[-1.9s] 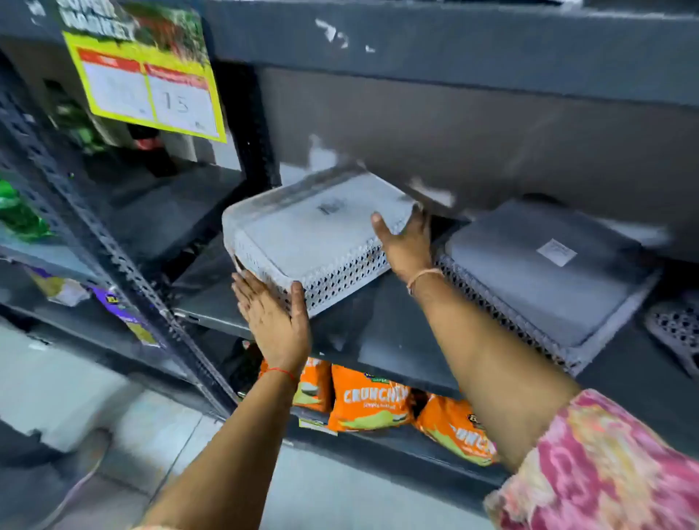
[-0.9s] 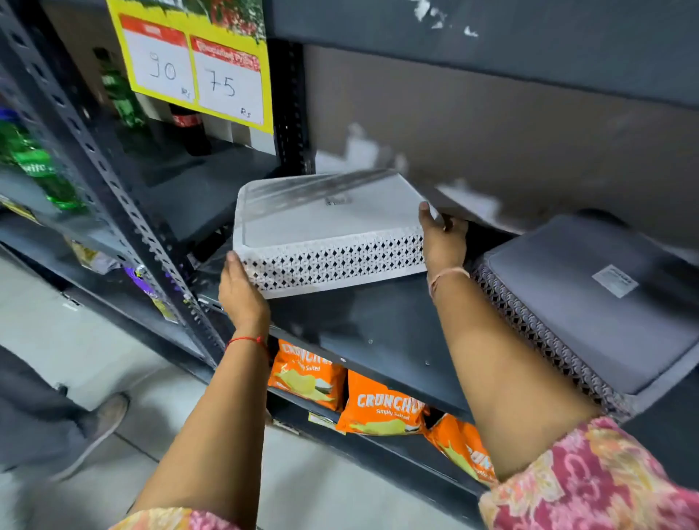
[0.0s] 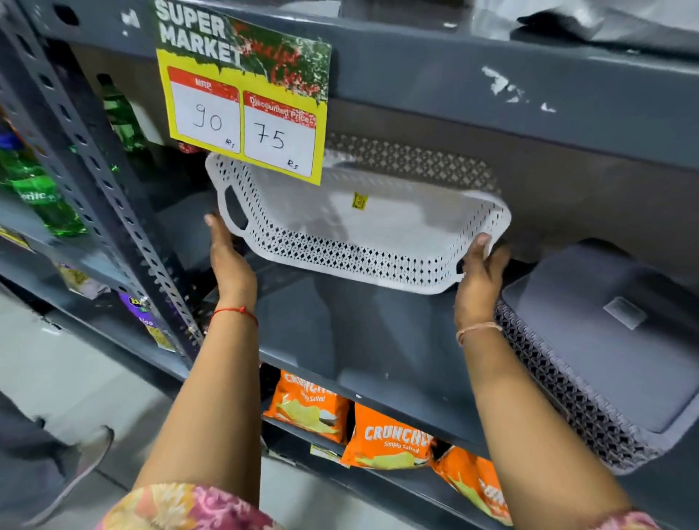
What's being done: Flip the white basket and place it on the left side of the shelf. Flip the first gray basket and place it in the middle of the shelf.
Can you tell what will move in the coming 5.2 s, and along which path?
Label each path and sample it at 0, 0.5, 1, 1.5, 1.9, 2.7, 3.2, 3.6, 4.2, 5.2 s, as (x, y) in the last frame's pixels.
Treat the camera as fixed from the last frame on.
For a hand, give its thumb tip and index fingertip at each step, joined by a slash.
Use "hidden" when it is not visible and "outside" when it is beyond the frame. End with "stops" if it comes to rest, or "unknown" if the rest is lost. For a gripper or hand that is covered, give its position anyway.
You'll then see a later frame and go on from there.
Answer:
white perforated basket: (358, 216) (362, 254) (364, 275) (345, 268) stops
gray perforated basket: (606, 344) (606, 344) (606, 344) (606, 344) (580, 342) (584, 340) (648, 284) (624, 299) (586, 347) (536, 330)
right hand: (480, 229)/(485, 228) (453, 272)/(448, 268) (449, 284)/(456, 276) (580, 290)/(607, 272) (668, 311)/outside outside outside outside outside outside

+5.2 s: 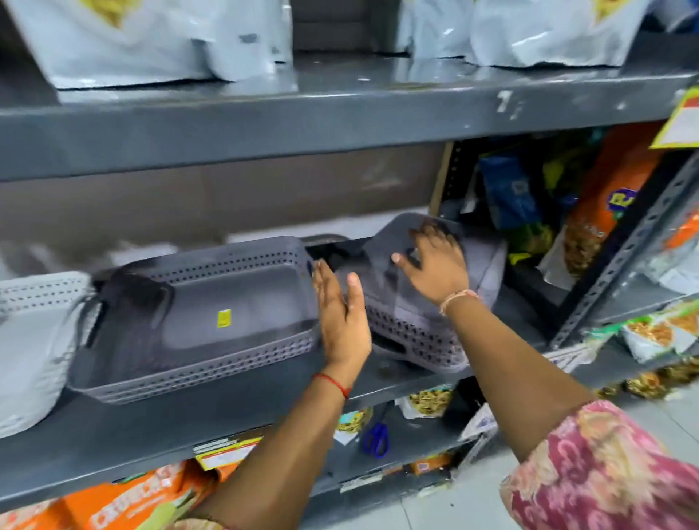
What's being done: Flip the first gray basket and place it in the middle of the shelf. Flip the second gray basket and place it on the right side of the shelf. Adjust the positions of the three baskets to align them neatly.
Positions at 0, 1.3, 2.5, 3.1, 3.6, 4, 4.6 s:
gray perforated basket: (424, 290) (405, 269) (423, 221) (418, 272) (417, 273) (429, 270) (429, 270)
left hand: (356, 272)/(324, 259) (380, 301)/(350, 301) (315, 248)/(311, 248) (315, 229)/(341, 237) (320, 217)/(346, 235) (275, 265)/(260, 260) (101, 315)/(47, 311)
right hand: (395, 252)/(413, 229) (481, 231)/(494, 240) (538, 213)/(536, 213) (485, 216)/(483, 223) (456, 225)/(483, 211) (383, 267)/(400, 242) (304, 274)/(324, 266)

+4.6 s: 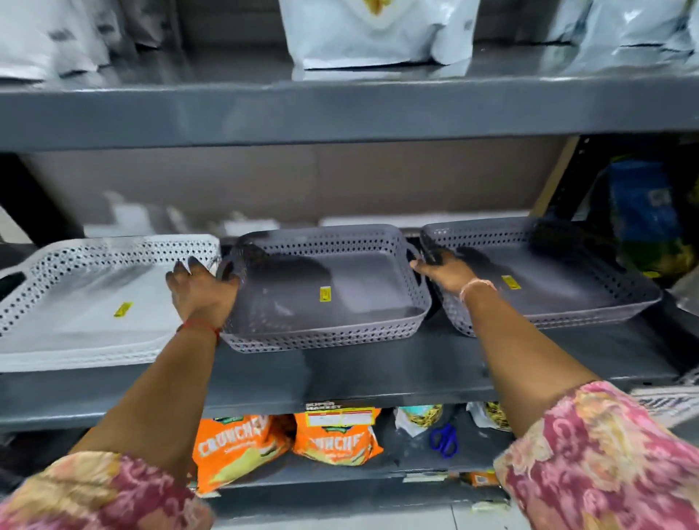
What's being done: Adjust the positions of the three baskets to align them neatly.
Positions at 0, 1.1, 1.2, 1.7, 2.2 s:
white perforated basket: (100, 303) (131, 297) (133, 293) (129, 296) (120, 310)
gray perforated basket: (325, 287) (321, 272) (321, 270) (320, 283) (320, 309)
gray perforated basket: (537, 275) (522, 269) (520, 267) (521, 277) (541, 304)
left hand: (234, 274)/(193, 265) (236, 269)/(239, 263) (238, 266)/(241, 260) (229, 282)/(236, 265) (222, 308)/(234, 289)
right hand: (408, 263)/(423, 257) (419, 263)/(412, 246) (419, 263)/(411, 247) (419, 275)/(414, 263) (430, 304)/(424, 284)

